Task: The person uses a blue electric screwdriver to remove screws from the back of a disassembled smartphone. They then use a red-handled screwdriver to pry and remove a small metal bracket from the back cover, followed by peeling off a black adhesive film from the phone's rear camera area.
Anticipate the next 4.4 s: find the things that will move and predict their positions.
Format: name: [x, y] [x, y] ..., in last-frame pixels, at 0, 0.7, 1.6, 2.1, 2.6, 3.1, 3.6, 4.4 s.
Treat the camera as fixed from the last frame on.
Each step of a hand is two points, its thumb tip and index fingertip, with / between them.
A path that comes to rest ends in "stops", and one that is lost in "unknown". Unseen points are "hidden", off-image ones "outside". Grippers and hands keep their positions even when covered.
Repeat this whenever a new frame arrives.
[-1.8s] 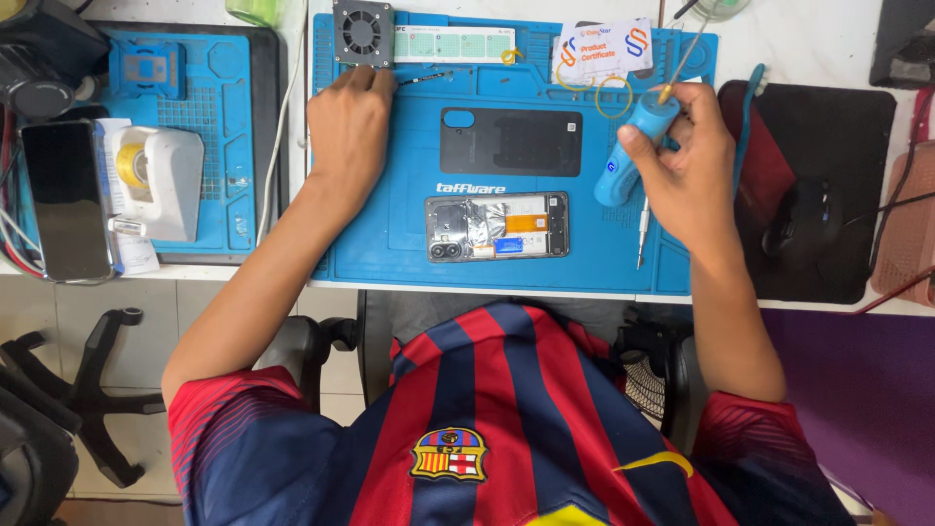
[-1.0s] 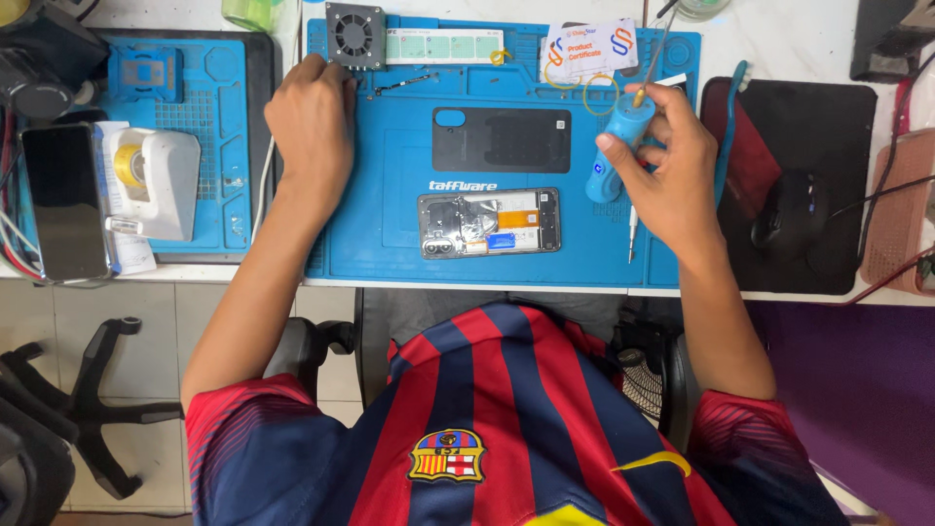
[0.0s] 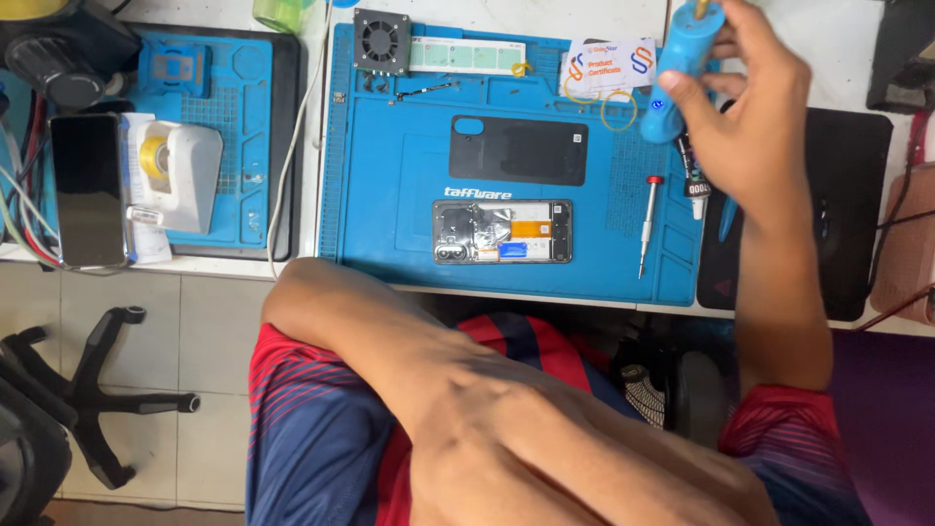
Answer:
blue electric screwdriver: [681, 67] [512, 82] [255, 31] [164, 14] [163, 13] [185, 37] hidden hidden
silver precision screwdriver with red cap: [647, 224] [647, 224] [647, 224] [647, 224] [647, 224] [647, 224] [647, 224] [490, 128]
left hand: [514, 415]/[470, 402] [498, 147]/[454, 58] unknown
right hand: [668, 81]/[700, 5] [504, 104]/[518, 40] [639, 138]/[676, 84] [745, 204]/[804, 159] [770, 252]/[835, 210] [716, 262]/[776, 226] [594, 224]/[617, 186] [513, 145]/[518, 130]

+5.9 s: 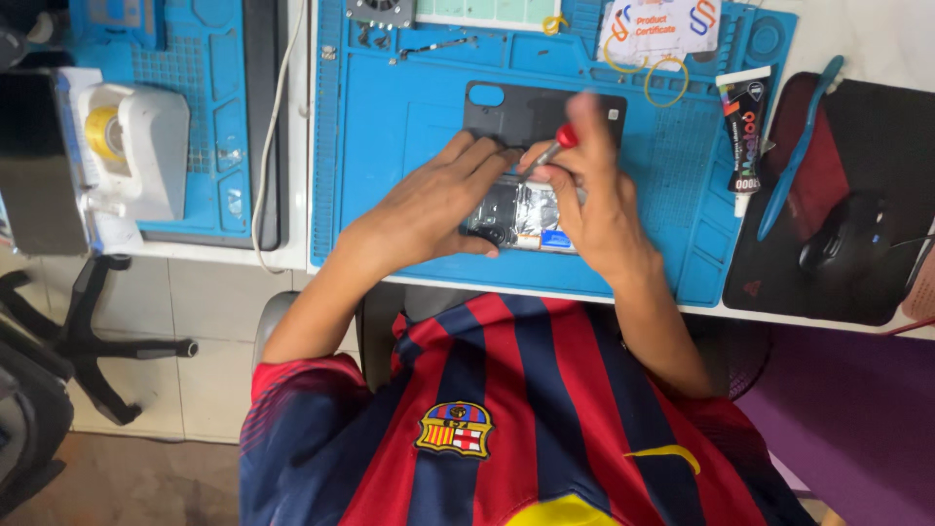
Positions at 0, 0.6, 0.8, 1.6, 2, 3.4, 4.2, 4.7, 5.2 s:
silver precision screwdriver with red cap: [548, 153] [541, 166] [527, 173] [530, 148] [509, 139] [518, 172] [513, 165] [543, 163] [528, 183]
left hand: [486, 258]/[513, 162] [488, 259]/[518, 164] [490, 252]/[513, 163] [508, 215]/[516, 164] [508, 208]/[515, 167] [499, 206]/[518, 158] [500, 201]/[521, 173] [503, 169]/[507, 154] [518, 143]/[525, 136]
right hand: [544, 166]/[571, 102] [529, 178]/[532, 142] [527, 166]/[527, 135] [541, 161]/[530, 130] [538, 164]/[519, 121] [522, 167]/[517, 134] [527, 169]/[527, 117] [549, 166]/[565, 112] [528, 187]/[533, 141]

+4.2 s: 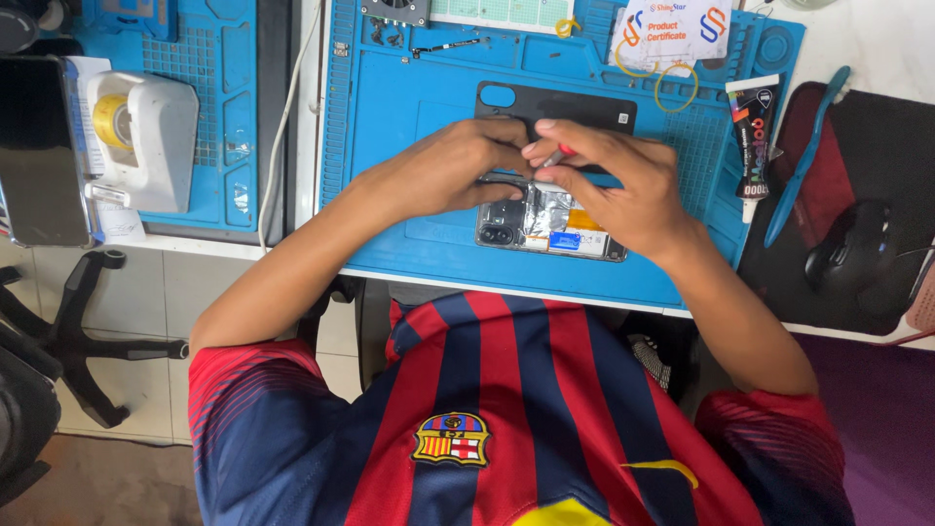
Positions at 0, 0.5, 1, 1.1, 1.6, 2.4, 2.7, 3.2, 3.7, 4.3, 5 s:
silver precision screwdriver with red cap: [551, 161] [580, 163] [556, 177] [555, 178] [549, 178] [538, 180] [547, 185] [557, 195] [550, 186] [560, 198] [552, 208]
left hand: [513, 204]/[535, 176] [517, 172]/[523, 157] [533, 146]/[540, 140] [534, 146]/[545, 140] [542, 139]/[556, 128] [501, 128]/[526, 93] [504, 141]/[528, 102] [508, 167]/[527, 144] [514, 171]/[525, 147] [511, 199]/[513, 176] [498, 266]/[536, 141]
right hand: [543, 172]/[547, 120] [565, 170]/[586, 116] [544, 190]/[552, 144] [539, 191]/[548, 144] [530, 221]/[509, 203] [539, 187]/[521, 149] [550, 175]/[528, 143] [533, 195]/[540, 160] [527, 198]/[536, 150] [549, 189]/[539, 161] [541, 211]/[544, 173]

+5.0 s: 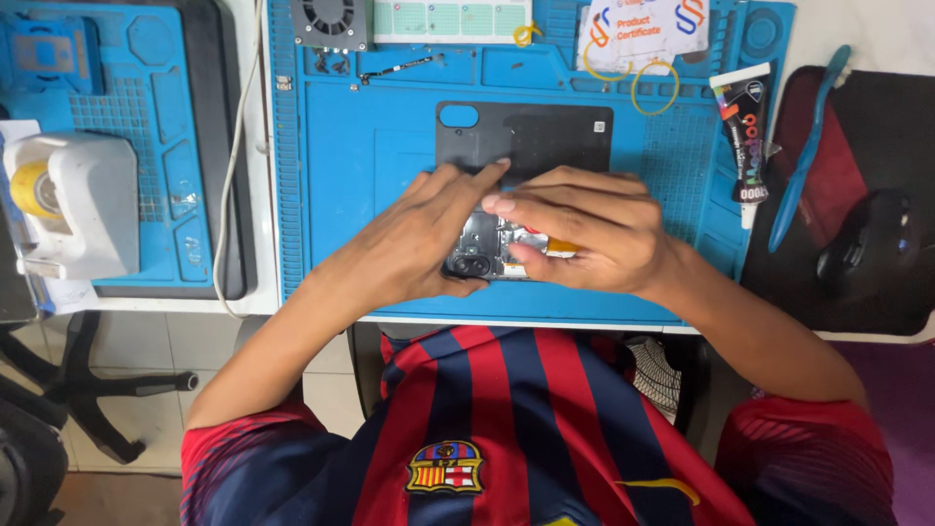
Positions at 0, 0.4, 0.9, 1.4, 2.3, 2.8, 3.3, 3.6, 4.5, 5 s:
silver precision screwdriver with red cap: [519, 239] [516, 245] hidden hidden [524, 247] [526, 249] [533, 240] [537, 236] [497, 232] [486, 227]
left hand: [479, 291]/[501, 159] [474, 308]/[499, 171] [476, 211]/[486, 100] [477, 197]/[498, 81] [478, 257]/[491, 239] [477, 253]/[494, 245] [480, 269]/[497, 248] [478, 247]/[490, 233] [522, 190]/[529, 184] [495, 184]/[515, 169]
right hand: [509, 240]/[505, 203] [505, 235]/[496, 216] [505, 288]/[482, 272] [503, 314]/[488, 292] [517, 255]/[515, 221] [517, 258]/[519, 225] [525, 250]/[529, 218] [529, 242]/[544, 209] [480, 239]/[480, 211] [452, 261]/[434, 239]

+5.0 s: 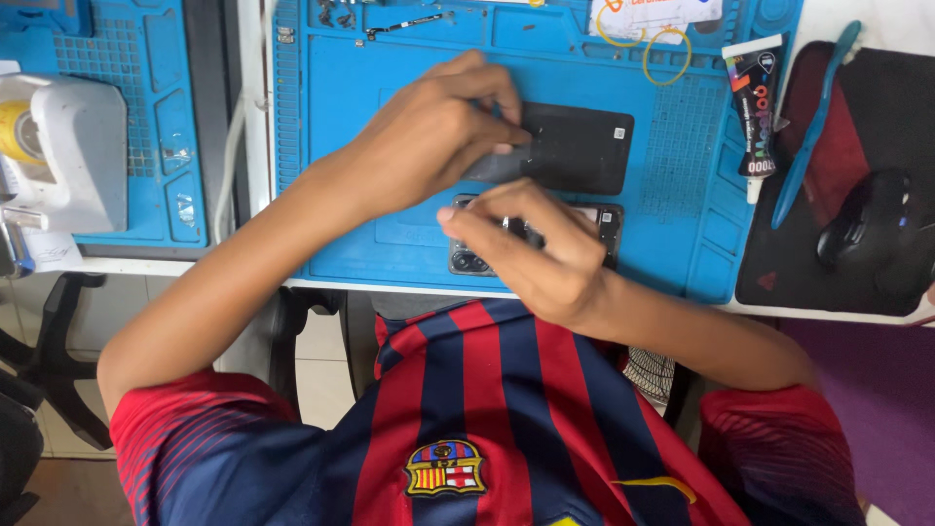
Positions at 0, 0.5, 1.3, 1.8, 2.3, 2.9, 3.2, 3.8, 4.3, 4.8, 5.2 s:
silver precision screwdriver with red cap: [496, 196] [485, 190] [486, 185] [491, 182] [489, 188] [506, 159] [575, 127] [622, 112] [624, 101] [521, 159] [502, 162]
left hand: [502, 157]/[522, 142] [425, 171]/[439, 156] [446, 164]/[465, 141] [451, 162]/[477, 141] [451, 166]/[472, 145] [468, 179]/[481, 158] [498, 173]/[506, 151] [532, 160]/[533, 141] [507, 131]/[520, 117] [462, 129]/[469, 120] [443, 165]/[457, 155]
right hand: [459, 232]/[444, 204] [477, 186]/[465, 150] [486, 191]/[472, 142] [495, 181]/[481, 142] [483, 192]/[474, 154] [495, 168]/[498, 106] [561, 130]/[595, 54] [604, 109]/[662, 35] [612, 95]/[671, 26] [523, 160]/[538, 109] [498, 168]/[506, 121]

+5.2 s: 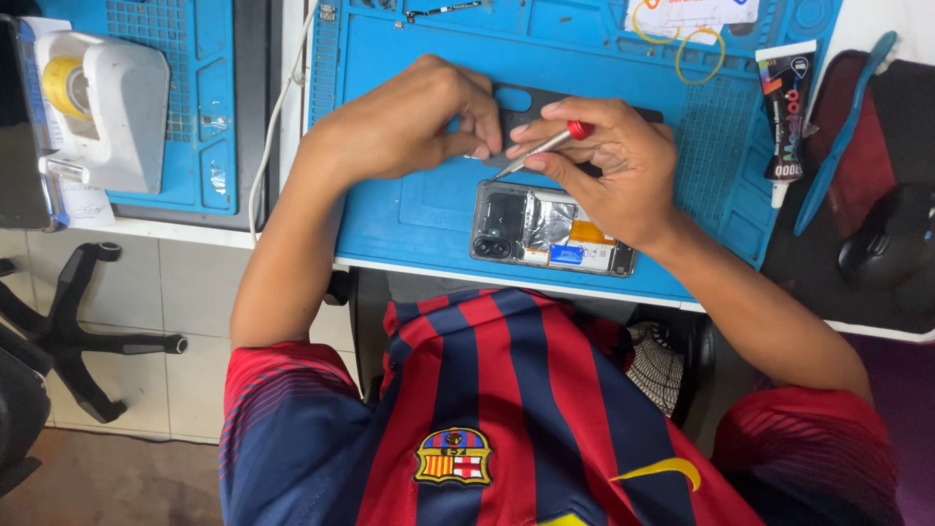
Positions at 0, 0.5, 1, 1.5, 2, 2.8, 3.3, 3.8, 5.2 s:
silver precision screwdriver with red cap: [541, 149] [588, 120] [613, 129] [541, 160] [542, 164] [511, 189] [488, 208] [495, 207] [497, 180]
left hand: [479, 150]/[494, 141] [500, 165]/[507, 151] [546, 138]/[558, 131] [540, 126]/[559, 111] [532, 116]/[562, 91] [530, 97]/[553, 77] [532, 102]/[550, 86] [532, 120]/[553, 95] [537, 119]/[554, 100]
right hand: [535, 156]/[550, 108] [585, 119]/[625, 66] [601, 133]/[642, 80] [534, 167]/[544, 124] [535, 170]/[545, 131] [492, 210]/[446, 186] [483, 213]/[459, 177] [488, 203]/[463, 176] [487, 201]/[471, 154]

